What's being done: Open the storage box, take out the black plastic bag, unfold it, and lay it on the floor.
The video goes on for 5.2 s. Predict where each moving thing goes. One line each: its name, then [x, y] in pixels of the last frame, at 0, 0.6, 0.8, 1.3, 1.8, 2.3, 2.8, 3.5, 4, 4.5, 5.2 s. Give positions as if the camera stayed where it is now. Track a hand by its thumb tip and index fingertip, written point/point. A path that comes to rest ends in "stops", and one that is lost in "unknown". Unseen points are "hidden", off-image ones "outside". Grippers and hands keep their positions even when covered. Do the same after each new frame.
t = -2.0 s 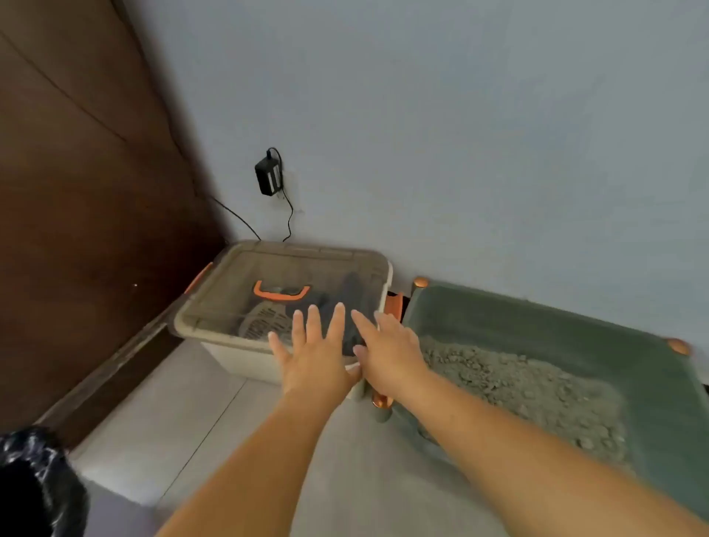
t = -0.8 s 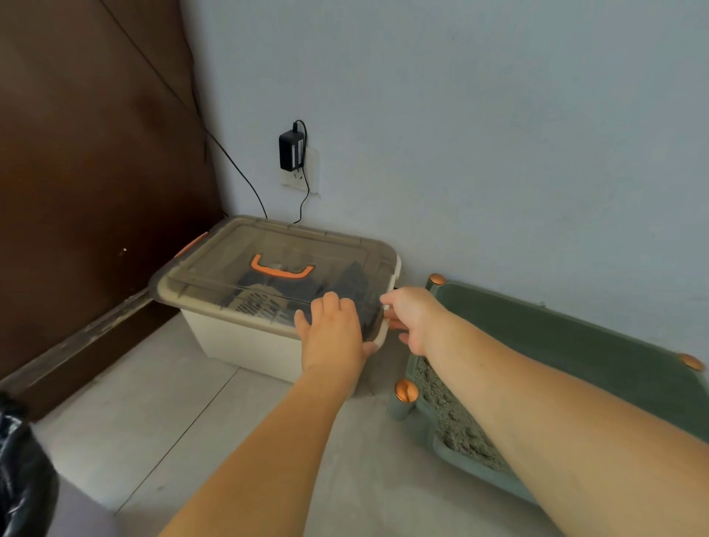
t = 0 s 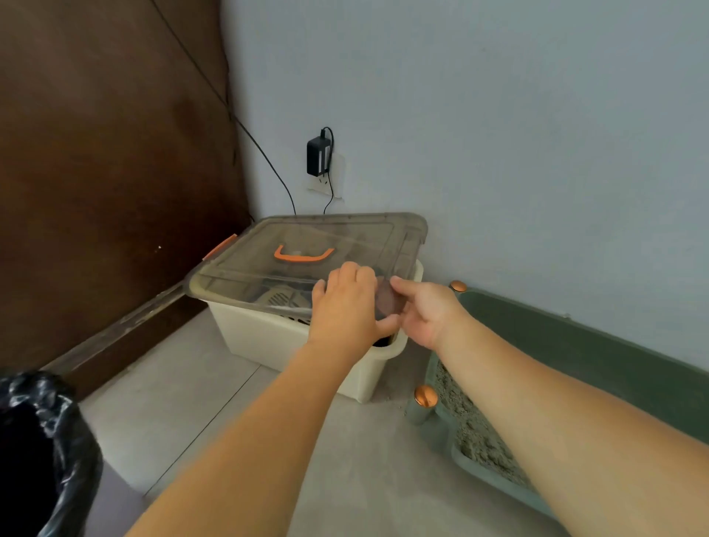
clear plastic lid with orange handle: [307, 264] [270, 280] [239, 296] [221, 293] [236, 298] [213, 309] [218, 304] [218, 304] [218, 304] [218, 304] hidden
cream plastic storage box: [310, 310] [310, 310] [310, 310] [324, 320] [351, 322] [354, 321] [343, 316] stops
black plastic bag: hidden hidden hidden [368, 315] [368, 315] [368, 315] [365, 305] [337, 275] [313, 273] [323, 253] [599, 398]
cream slotted litter scoop with tan handle: [284, 299] [284, 299] [284, 299] [284, 299] [284, 299] [284, 299] [284, 299] [284, 299] [333, 333] [353, 289] [677, 489]
left hand: [398, 315]/[369, 289] [366, 369]/[359, 304] [329, 339]/[320, 284] [284, 297]/[268, 258] [289, 316]/[280, 277] [270, 295]/[258, 248] [346, 322]/[349, 279] [324, 274]/[326, 248] [306, 290]/[305, 251] [329, 269]/[312, 230] [572, 389]/[555, 337]
right hand: [386, 284]/[376, 281] [370, 287]/[367, 285] [322, 282]/[316, 277] [346, 355]/[345, 350] [388, 356]/[377, 354] [373, 330]/[383, 352] [351, 343]/[372, 286] [367, 248]/[365, 253] [368, 371]/[360, 365] [392, 311]/[383, 309] [671, 536]/outside

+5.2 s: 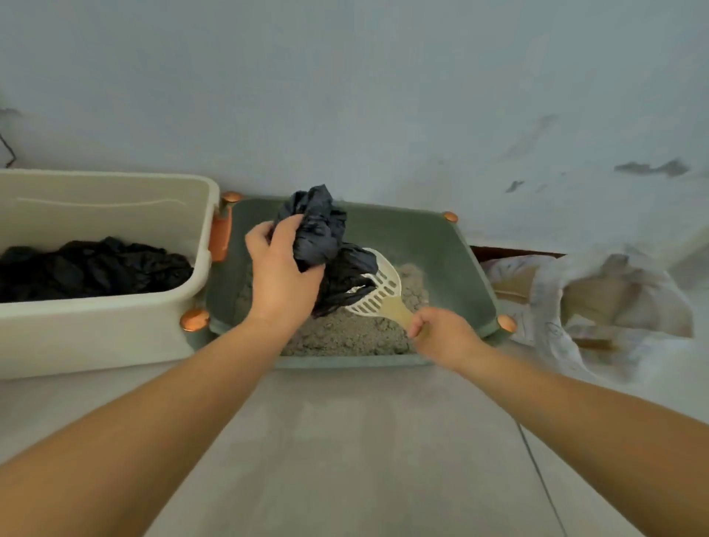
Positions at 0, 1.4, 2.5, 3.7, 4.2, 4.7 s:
black plastic bag: [321, 252] [378, 380] [343, 389] [384, 466] [356, 451] [342, 482]
cream slotted litter scoop with tan handle: [385, 301] [386, 330] stops
left hand: [322, 256]/[299, 213] [327, 319]/[320, 298] [293, 322]/[321, 327] [334, 410]/[342, 410] [304, 381]/[297, 413] [286, 385]/[282, 418]
right hand: [418, 336]/[409, 340] [381, 317]/[375, 324] [353, 340]/[359, 345] [369, 365]/[362, 373] [379, 392]/[358, 374] [368, 467]/[343, 442]

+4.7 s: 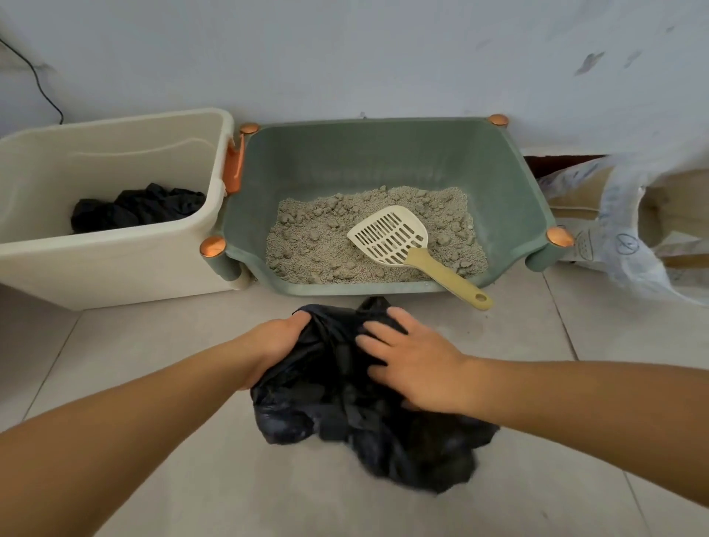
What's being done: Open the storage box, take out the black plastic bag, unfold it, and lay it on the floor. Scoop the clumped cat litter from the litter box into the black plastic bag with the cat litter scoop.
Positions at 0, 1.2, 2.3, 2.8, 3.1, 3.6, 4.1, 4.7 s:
black plastic bag: [366, 399] [388, 412] [366, 364] [375, 386] stops
cream slotted litter scoop with tan handle: [412, 254] [412, 254] [412, 254] [412, 254] [412, 254] [418, 224] [411, 239] [431, 207]
left hand: [307, 309]/[310, 341] [323, 365]/[335, 342] [335, 402]/[362, 339] [337, 350]/[357, 311] [328, 284]/[345, 260] [277, 239]/[291, 232] [281, 235]/[288, 234] [280, 240]/[284, 244]
right hand: [392, 387]/[368, 365] [397, 452]/[388, 439] [408, 391]/[376, 337] [388, 298]/[378, 288] [429, 282]/[427, 263] [439, 230]/[428, 222] [434, 237]/[438, 243] [466, 195]/[454, 201]

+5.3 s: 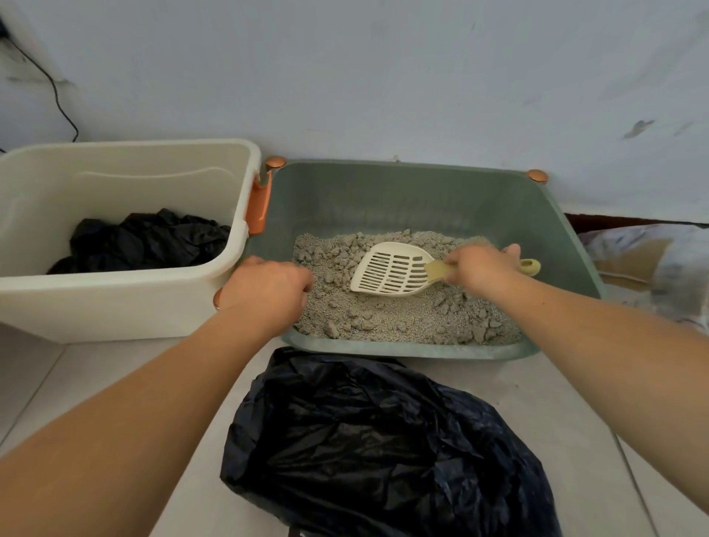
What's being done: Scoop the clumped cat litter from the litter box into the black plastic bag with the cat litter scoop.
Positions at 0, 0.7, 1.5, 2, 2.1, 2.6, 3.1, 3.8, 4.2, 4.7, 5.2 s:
cream slotted litter scoop with tan handle: [425, 270] [382, 262] [357, 262] [361, 271] [377, 270] [435, 258] [392, 256] [360, 261] [363, 265] [376, 265] [420, 269]
right hand: [451, 269]/[449, 276] [400, 269]/[398, 265] [374, 271]/[370, 252] [377, 280]/[369, 260] [396, 275]/[389, 257] [461, 253]/[453, 251] [410, 255]/[406, 240] [376, 267]/[370, 249] [375, 276]/[367, 257] [395, 270]/[385, 252] [435, 273]/[425, 259]

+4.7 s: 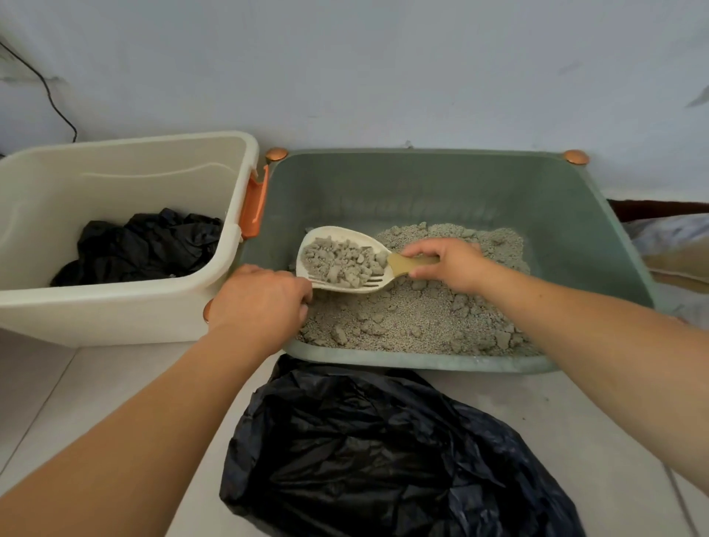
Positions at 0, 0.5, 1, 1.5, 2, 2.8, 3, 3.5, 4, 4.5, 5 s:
cream slotted litter scoop with tan handle: [387, 265] [437, 268] [404, 273] [381, 283] [367, 299] [394, 284] [401, 287] [416, 275] [422, 338] [429, 400] [446, 377]
left hand: [308, 294]/[310, 289] [309, 295]/[310, 293] [286, 272]/[302, 260] [273, 272]/[299, 251] [269, 274]/[298, 250] [265, 274]/[292, 255] [266, 278]/[294, 255] [271, 300]/[301, 280] [285, 397]/[295, 380] [299, 454]/[327, 401] [307, 444]/[324, 408]
right hand: [408, 270]/[397, 250] [454, 273]/[443, 256] [421, 272]/[412, 252] [401, 283]/[390, 258] [388, 309]/[376, 285] [414, 294]/[402, 273] [421, 296]/[411, 274] [438, 285]/[427, 261] [454, 334]/[430, 319] [434, 349]/[437, 354] [462, 337]/[457, 339]

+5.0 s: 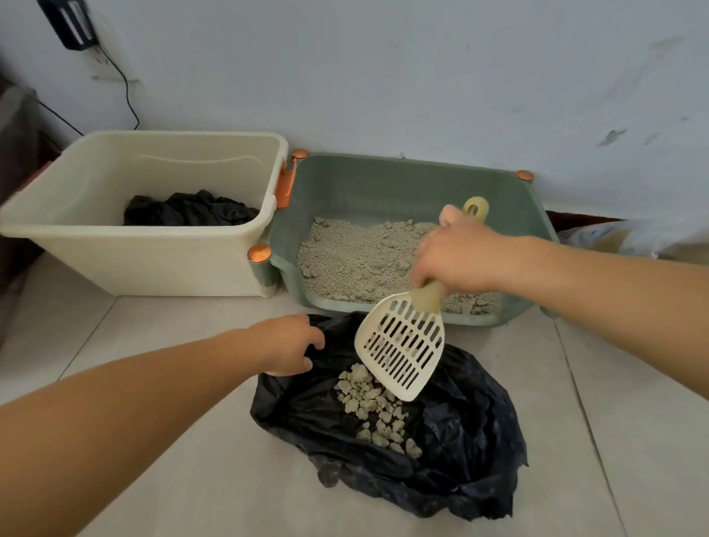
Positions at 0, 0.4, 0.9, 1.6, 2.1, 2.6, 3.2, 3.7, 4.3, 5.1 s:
cream slotted litter scoop with tan handle: [419, 310] [438, 243] [427, 259] [418, 265] [377, 270] [362, 275] [395, 246] [397, 252] [368, 232] [375, 229]
left hand: [314, 362]/[326, 343] [308, 298]/[314, 293] [309, 260]/[317, 258] [320, 241]/[320, 238] [317, 231]/[317, 237] [314, 226]/[315, 232] [314, 224]/[313, 232] [317, 226]/[312, 236] stops
right hand: [431, 281]/[428, 284] [456, 235]/[445, 228] [443, 252]/[433, 245] [433, 260]/[424, 250] [391, 270]/[384, 255] [372, 288]/[367, 272] [406, 255]/[400, 241] [412, 251]/[410, 246] [383, 234]/[380, 223] [384, 240]/[381, 223]

